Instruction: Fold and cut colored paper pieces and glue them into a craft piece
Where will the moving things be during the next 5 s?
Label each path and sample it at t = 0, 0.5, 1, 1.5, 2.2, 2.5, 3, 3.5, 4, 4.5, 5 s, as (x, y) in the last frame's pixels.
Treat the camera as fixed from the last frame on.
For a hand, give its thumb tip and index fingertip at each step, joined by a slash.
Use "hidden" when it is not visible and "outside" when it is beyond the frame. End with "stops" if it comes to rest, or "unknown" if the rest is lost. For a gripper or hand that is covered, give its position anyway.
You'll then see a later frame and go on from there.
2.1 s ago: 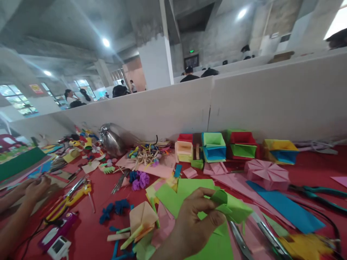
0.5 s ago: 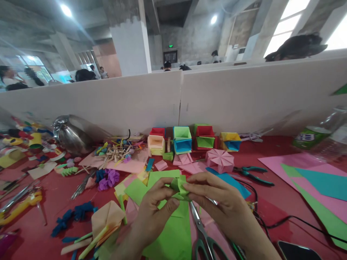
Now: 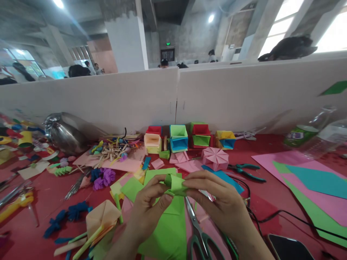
green folded paper piece: (176, 185) (178, 192) (178, 199) (178, 199) (177, 200) (178, 200) (178, 201) (179, 202) (179, 201) (179, 204) (178, 197)
left hand: (172, 194)/(177, 198) (162, 191)/(174, 186) (169, 196)/(168, 195) (167, 196)/(182, 189) (165, 199)/(182, 193) (165, 199)/(181, 193) (166, 200)/(182, 196) (166, 201)/(181, 197) (166, 202)/(184, 197) (168, 202)/(185, 198) (174, 200)/(179, 194)
right hand: (188, 190)/(183, 187) (191, 191)/(182, 187) (189, 195)/(184, 195) (186, 190)/(185, 185) (191, 188)/(188, 193) (189, 188)/(190, 192) (193, 189)/(192, 195) (190, 194)/(190, 193) (196, 190)/(191, 195) (191, 193)/(188, 190) (187, 191)/(185, 192)

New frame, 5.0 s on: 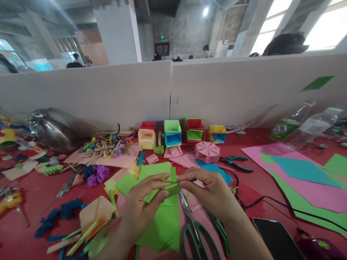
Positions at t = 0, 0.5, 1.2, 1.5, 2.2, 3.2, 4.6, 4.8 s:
left hand: (167, 191)/(172, 185) (164, 183)/(155, 180) (168, 188)/(171, 185) (165, 187)/(169, 184) (167, 189)/(170, 188) (169, 188)/(166, 197) (166, 182)/(168, 193) (165, 183)/(164, 198)
right hand: (179, 182)/(177, 183) (178, 181)/(177, 187) (173, 185)/(172, 189) (177, 186)/(178, 184) (173, 185)/(175, 192) (175, 178)/(175, 184) (174, 181)/(174, 184) (173, 184)/(173, 189)

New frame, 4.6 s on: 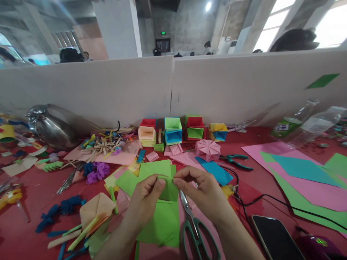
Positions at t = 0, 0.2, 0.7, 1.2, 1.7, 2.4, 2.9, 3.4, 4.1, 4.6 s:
left hand: (166, 179)/(168, 190) (166, 181)/(165, 195) (165, 175)/(165, 184) (167, 176)/(168, 183) (165, 178)/(165, 191) (164, 176)/(163, 183) (160, 174)/(157, 183) (168, 181)/(164, 190) (171, 180)/(164, 194) (170, 182)/(168, 193)
right hand: (175, 179)/(175, 181) (174, 182)/(173, 187) (170, 176)/(168, 175) (171, 177)/(172, 183) (172, 178)/(172, 183) (171, 182)/(170, 186) (174, 183)/(175, 189) (176, 171)/(177, 178) (177, 171)/(175, 177) (174, 174)/(172, 179)

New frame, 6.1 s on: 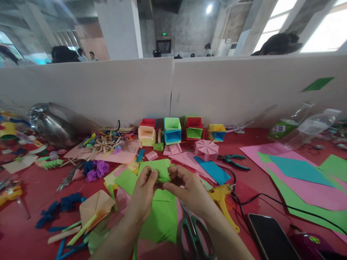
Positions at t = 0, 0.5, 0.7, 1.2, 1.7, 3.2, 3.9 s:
green folded paper piece: (162, 176) (163, 178) (161, 179) (162, 180) (164, 180) (162, 188) (163, 189)
left hand: (158, 169)/(157, 173) (162, 175)/(161, 175) (163, 176)/(164, 174) (159, 171)/(159, 180) (162, 176)/(163, 178) (163, 176)/(161, 180) (161, 173)/(160, 178)
right hand: (164, 185)/(166, 175) (172, 178)/(168, 170) (170, 175)/(170, 167) (167, 179)/(164, 175) (171, 178)/(165, 179) (170, 179)/(161, 176) (170, 188)/(161, 178)

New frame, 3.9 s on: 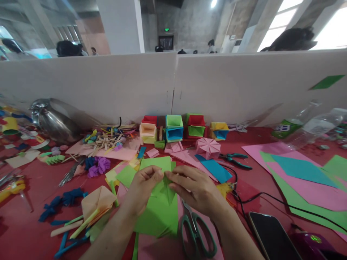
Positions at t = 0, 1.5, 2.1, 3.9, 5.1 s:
green folded paper piece: (165, 186) (154, 163) (139, 157) (162, 178) (163, 182)
stack of green folded paper units: (160, 144) (160, 144) (156, 143) (163, 176) (163, 180)
left hand: (163, 170)/(162, 175) (154, 166)/(157, 157) (143, 159)/(145, 148) (158, 170)/(168, 173) unknown
right hand: (172, 185)/(164, 175) (158, 158)/(155, 158) (159, 145)/(159, 142) (168, 176)/(168, 180) (171, 182)/(164, 177)

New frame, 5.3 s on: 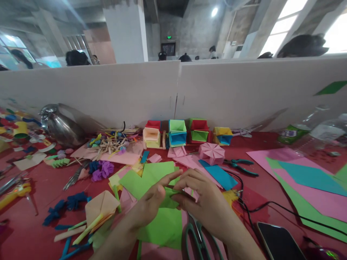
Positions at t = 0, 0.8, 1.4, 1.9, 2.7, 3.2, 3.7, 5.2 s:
green folded paper piece: (170, 192) (173, 179) hidden hidden hidden hidden hidden hidden
stack of green folded paper units: (170, 191) (173, 179) (170, 178) (157, 171) (142, 162) (160, 174) (157, 181) (137, 192)
pink folded paper unit: (155, 158) (155, 158) (155, 158) (155, 158) (160, 152) (169, 171) (167, 181) (144, 191)
left hand: (166, 186)/(179, 176) (174, 176)/(166, 188) (176, 182)/(171, 183) (161, 185)/(158, 160) (150, 162)/(148, 152) (173, 181)/(160, 156) (169, 190)/(173, 171) (153, 194)/(155, 180)
right hand: (175, 194)/(175, 194) (178, 176)/(184, 179) (173, 179)/(181, 180) (156, 169)/(156, 170) (167, 153)/(163, 150) (177, 176)/(167, 167) (172, 188)/(159, 171) (188, 148)/(188, 146)

